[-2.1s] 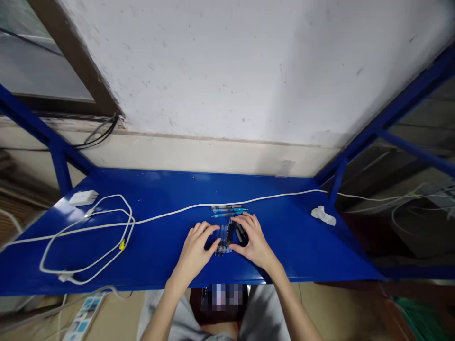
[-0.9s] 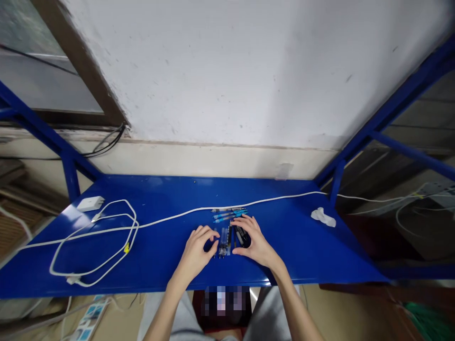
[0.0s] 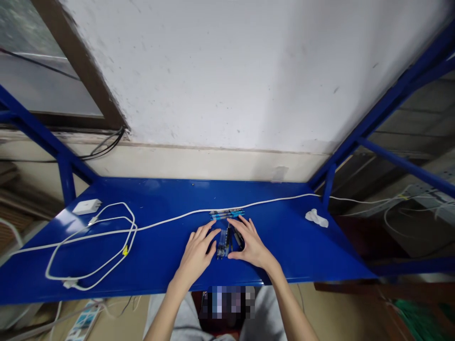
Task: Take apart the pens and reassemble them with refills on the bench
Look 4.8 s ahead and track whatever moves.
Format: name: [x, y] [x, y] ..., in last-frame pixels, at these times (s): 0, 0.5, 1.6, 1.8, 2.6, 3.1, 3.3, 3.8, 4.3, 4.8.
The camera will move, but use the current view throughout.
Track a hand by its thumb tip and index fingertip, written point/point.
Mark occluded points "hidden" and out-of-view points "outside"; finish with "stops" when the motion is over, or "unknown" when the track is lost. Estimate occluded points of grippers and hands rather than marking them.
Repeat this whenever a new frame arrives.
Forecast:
left hand: [213, 240]/[222, 230] [211, 239]/[217, 225] [209, 241]/[219, 227] [211, 239]/[218, 225] [212, 232]/[219, 223] [214, 220]/[220, 220] [211, 219]/[217, 220] [215, 222]/[220, 224] [219, 224]/[220, 225] [215, 224]/[218, 225]
right hand: [226, 259]/[228, 221] [226, 261]/[227, 222] [246, 239]/[238, 239] [246, 232]/[244, 232] [247, 226]/[249, 224] [248, 208]/[246, 209] [245, 209]/[244, 213] [243, 210]/[241, 213] [231, 219]/[228, 222] [228, 222]/[230, 217]

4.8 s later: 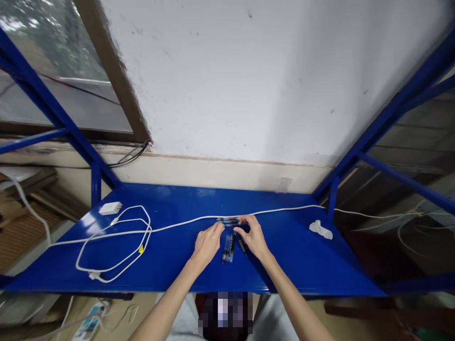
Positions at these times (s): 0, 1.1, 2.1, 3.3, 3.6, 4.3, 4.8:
clear pen barrel: [217, 230] [211, 235] [216, 224] [216, 227] [217, 226] [218, 207] [217, 210]
left hand: [221, 229]/[224, 231] [224, 229]/[225, 232] [227, 226]/[232, 228] [231, 228]/[232, 230] [230, 229]/[232, 231] [231, 207]/[233, 206] [230, 211]/[233, 213]
right hand: [233, 228]/[235, 223] [233, 239]/[233, 238] [240, 227]/[244, 229] [237, 227]/[238, 228] [237, 226]/[238, 227] [237, 205]/[234, 207] [235, 210]/[232, 213]

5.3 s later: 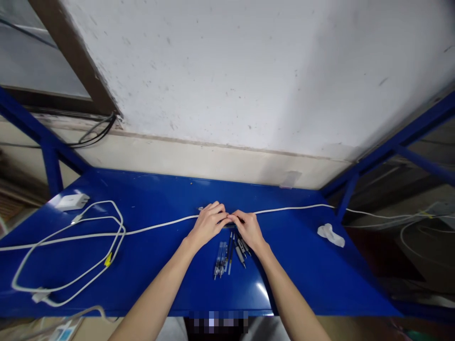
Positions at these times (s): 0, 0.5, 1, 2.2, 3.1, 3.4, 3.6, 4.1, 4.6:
gray pen grip section: [246, 245] [246, 245] [249, 246] [255, 240] [256, 203] [243, 208] [244, 212] [237, 213] [236, 213]
left hand: [232, 218]/[227, 220] [228, 215]/[234, 210] [228, 214]/[230, 218] [230, 213]/[234, 212] [229, 216]/[232, 218] stops
right hand: [230, 215]/[229, 223] [248, 221]/[242, 214] [246, 241]/[247, 245] [253, 240]/[253, 241] [257, 200]/[254, 194] [245, 210]/[243, 200] [246, 212]/[244, 201] [239, 215]/[236, 210] [239, 214]/[235, 211]

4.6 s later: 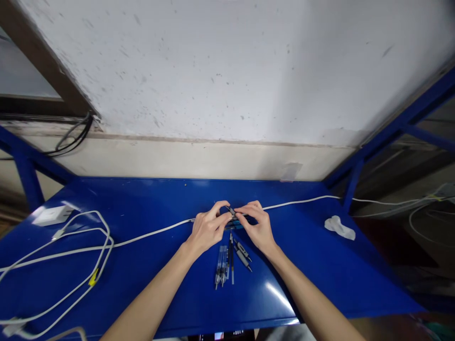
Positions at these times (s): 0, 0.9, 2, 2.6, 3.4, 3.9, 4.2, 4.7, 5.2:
clear pen barrel: [209, 219] [212, 220] [210, 219] [213, 220] [225, 213] [229, 215] [231, 212] [232, 217] [228, 217]
gray pen grip section: [234, 213] [245, 214] [242, 213] [243, 213] [245, 213] [247, 214] [248, 211] [246, 214] [243, 216]
left hand: [227, 217]/[231, 217] [229, 218]/[232, 220] [227, 217]/[231, 218] [225, 231]/[238, 206] [227, 212]/[228, 213] [227, 213]/[228, 216] [232, 217]/[232, 210] [228, 216]/[229, 217] [228, 216]/[229, 212]
right hand: [237, 214]/[233, 211] [251, 209]/[246, 212] [246, 210]/[242, 212] [231, 229]/[227, 226] [251, 205]/[250, 220] [241, 211]/[244, 221] [242, 211]/[242, 214] [238, 214]/[247, 230] [240, 214]/[241, 220]

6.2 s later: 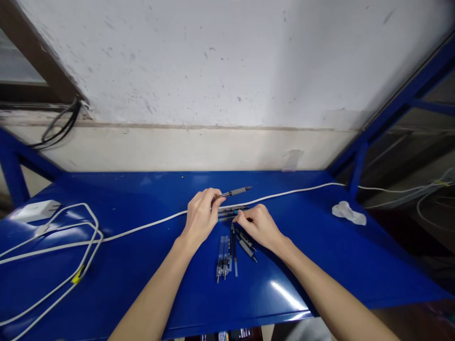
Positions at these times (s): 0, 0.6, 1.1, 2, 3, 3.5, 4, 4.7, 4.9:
clear pen barrel: [225, 195] [229, 201] [224, 222] [224, 223] [224, 223] [224, 223] [224, 223] [224, 223] hidden
gray pen grip section: [240, 190] [244, 199] [241, 224] [241, 220] [241, 220] [241, 220] [241, 220] [241, 220] hidden
clear pen barrel: [220, 260] [220, 260] [220, 260] [220, 260] [224, 257] [219, 251] [217, 246] [222, 209] [219, 204]
left hand: [221, 197]/[221, 198] [225, 201]/[226, 204] [230, 222]/[226, 226] [222, 231]/[216, 244] [219, 249]/[211, 266] [216, 248]/[210, 258] [216, 243]/[209, 252] [227, 205]/[231, 196] [223, 205]/[225, 199]
right hand: [236, 212]/[239, 230] [244, 207]/[243, 227] [259, 194]/[251, 205] [252, 195]/[257, 211] [246, 198]/[255, 210] [245, 199]/[255, 212] [244, 199]/[253, 213] [243, 201]/[250, 215] [236, 212]/[232, 212]

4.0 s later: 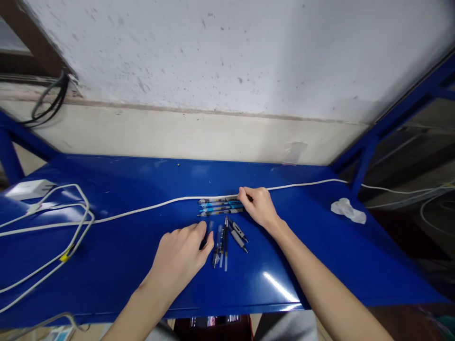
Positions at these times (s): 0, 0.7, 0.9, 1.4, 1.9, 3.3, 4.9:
clear pen barrel: [209, 235] [215, 198] [212, 193] [212, 194] [212, 194] [217, 192] [219, 193]
black ink refill: [226, 246] [226, 246] [226, 246] [226, 246] [227, 242] [243, 178] [229, 189]
left hand: [207, 231]/[200, 240] [221, 194]/[226, 185] [217, 194]/[219, 188] [216, 190]/[218, 185] [217, 191]/[219, 186] [214, 191]/[226, 188] [219, 194]/[223, 198]
right hand: [240, 190]/[248, 205] [239, 191]/[245, 206] [230, 202]/[226, 202] [216, 270]/[219, 217] [216, 277]/[219, 211] [246, 166]/[266, 151] unknown

